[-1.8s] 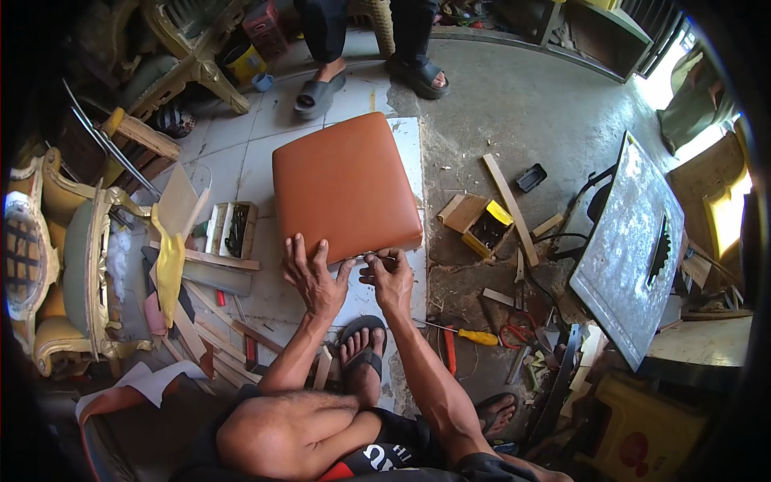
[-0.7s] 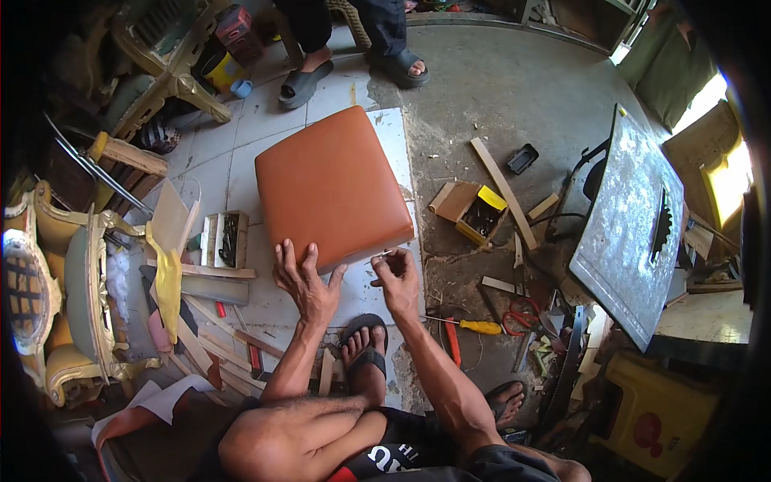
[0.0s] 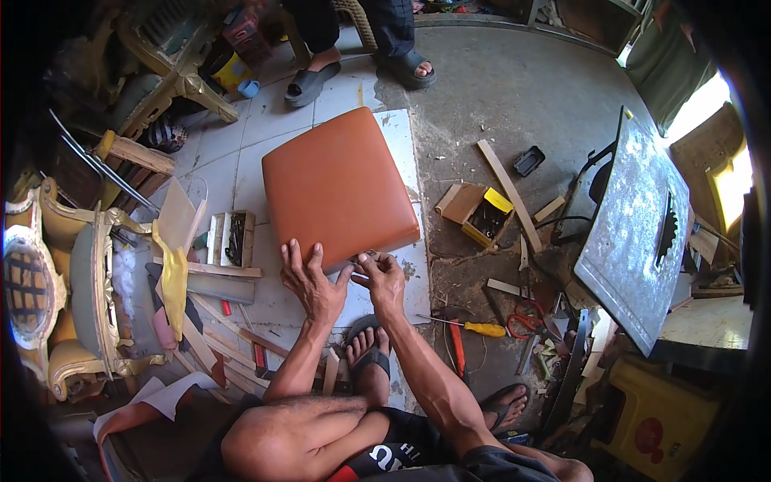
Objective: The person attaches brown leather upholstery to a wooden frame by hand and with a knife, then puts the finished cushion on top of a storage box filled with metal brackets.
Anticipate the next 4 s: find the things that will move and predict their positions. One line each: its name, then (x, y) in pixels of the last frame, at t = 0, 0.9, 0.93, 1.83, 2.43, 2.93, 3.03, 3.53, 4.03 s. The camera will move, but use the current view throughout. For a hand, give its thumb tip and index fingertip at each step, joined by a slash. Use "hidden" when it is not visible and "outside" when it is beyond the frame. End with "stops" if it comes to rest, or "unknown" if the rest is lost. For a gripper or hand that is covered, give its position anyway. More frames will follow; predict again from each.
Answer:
small metal latch: (360, 261) (443, 244) (458, 240) (474, 235) (483, 233) (483, 233) (483, 233) hidden hidden
small cardboard box with yellow flap: (481, 214) (481, 214) (481, 214) (469, 227) (470, 226) (470, 226) (470, 226) (469, 227) (463, 227)
right hand: (363, 254)/(366, 258) (442, 244)/(439, 244) (456, 239)/(456, 238) (474, 241)/(474, 239) (500, 247)/(503, 240) (495, 248)/(498, 240) (493, 243)/(495, 236) (480, 238)/(483, 238) (472, 238)/(478, 234)

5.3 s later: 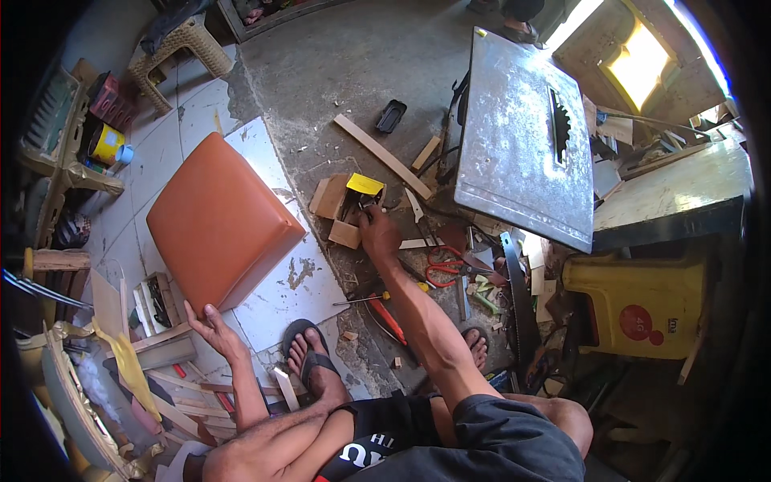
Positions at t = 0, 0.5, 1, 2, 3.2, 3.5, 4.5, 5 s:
brown leather box with padded lid: (219, 223) (219, 223) (219, 223) (219, 223) (219, 223) (219, 223) (181, 215) (136, 174)
dark hand saw: (518, 295) (518, 295) (518, 295) (518, 295) (523, 319) hidden hidden hidden
left hand: (205, 307)/(187, 300) (206, 307)/(188, 301) (203, 307)/(185, 301) (200, 307)/(184, 301) (197, 308)/(180, 304) (195, 308)/(180, 303) (145, 316)/(139, 305) (79, 242)/(82, 236)
right hand: (361, 215)/(367, 212) (385, 243)/(384, 227) (534, 267)/(546, 258) (538, 265)/(545, 261) (500, 303)/(505, 263) (508, 325)/(521, 329) (475, 305)/(481, 299) (485, 313)/(472, 302)

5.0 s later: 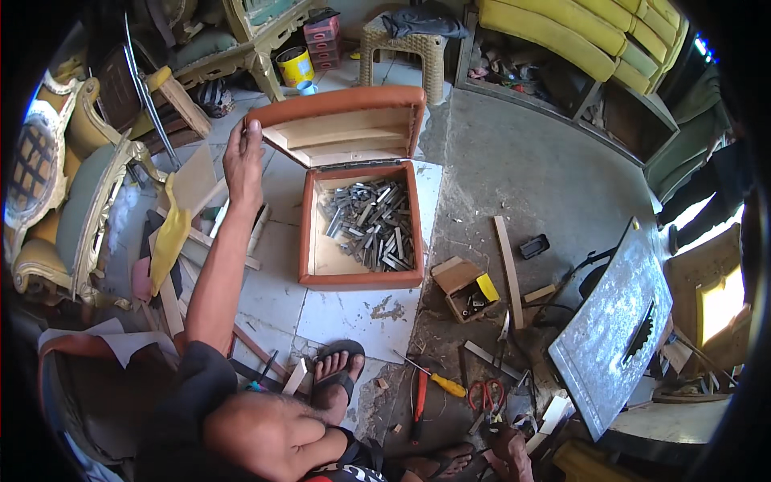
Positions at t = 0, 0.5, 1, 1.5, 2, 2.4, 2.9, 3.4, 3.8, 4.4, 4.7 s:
brown leather box with padded lid: (340, 124) (357, 110) (362, 102) (361, 98) (356, 108) (352, 123) (345, 131) (357, 160) (369, 214) stops
left hand: (252, 121)/(251, 117) (272, 88)/(276, 91) (284, 79)/(286, 85) (284, 78)/(285, 82) (279, 92)/(277, 89) (270, 127)/(270, 119) (268, 140)/(271, 128) (276, 187)/(272, 165) (288, 246)/(301, 237) (316, 241)/(312, 228) (264, 251)/(253, 243)
right hand: (490, 438)/(487, 424) (468, 399)/(469, 390) (388, 214)/(415, 200) (336, 251)/(345, 232) (336, 285)/(339, 276) (337, 286)/(340, 273) (445, 308)/(468, 285) (445, 303)/(457, 289) (450, 276)/(462, 264) (429, 232)/(457, 228) (429, 232)/(452, 228)

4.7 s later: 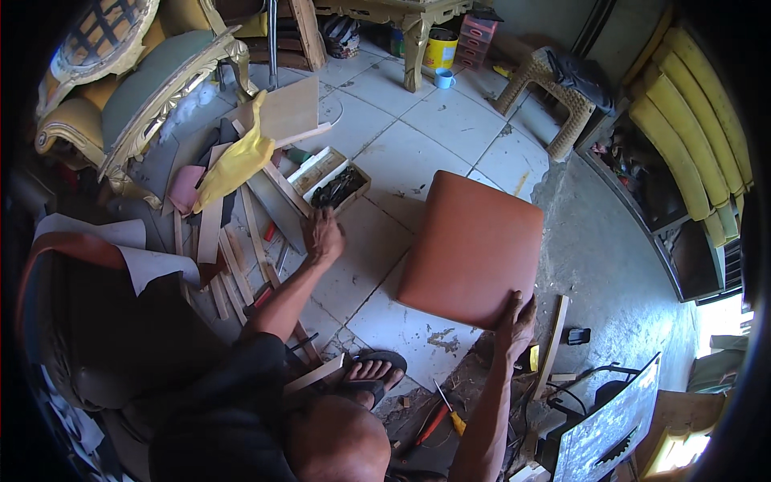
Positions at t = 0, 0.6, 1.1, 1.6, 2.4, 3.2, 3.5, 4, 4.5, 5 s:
cream two-compartment hardware tray: (328, 183) (343, 286) (343, 318) stops
left hand: (338, 224)/(331, 211) (371, 334)/(371, 330) (348, 312)/(366, 298) (337, 342)/(345, 341) (342, 319)/(345, 312) (351, 297)/(350, 299) (348, 294)/(348, 298) (333, 319)/(340, 318) (341, 314)/(351, 310) (335, 301)/(339, 294)

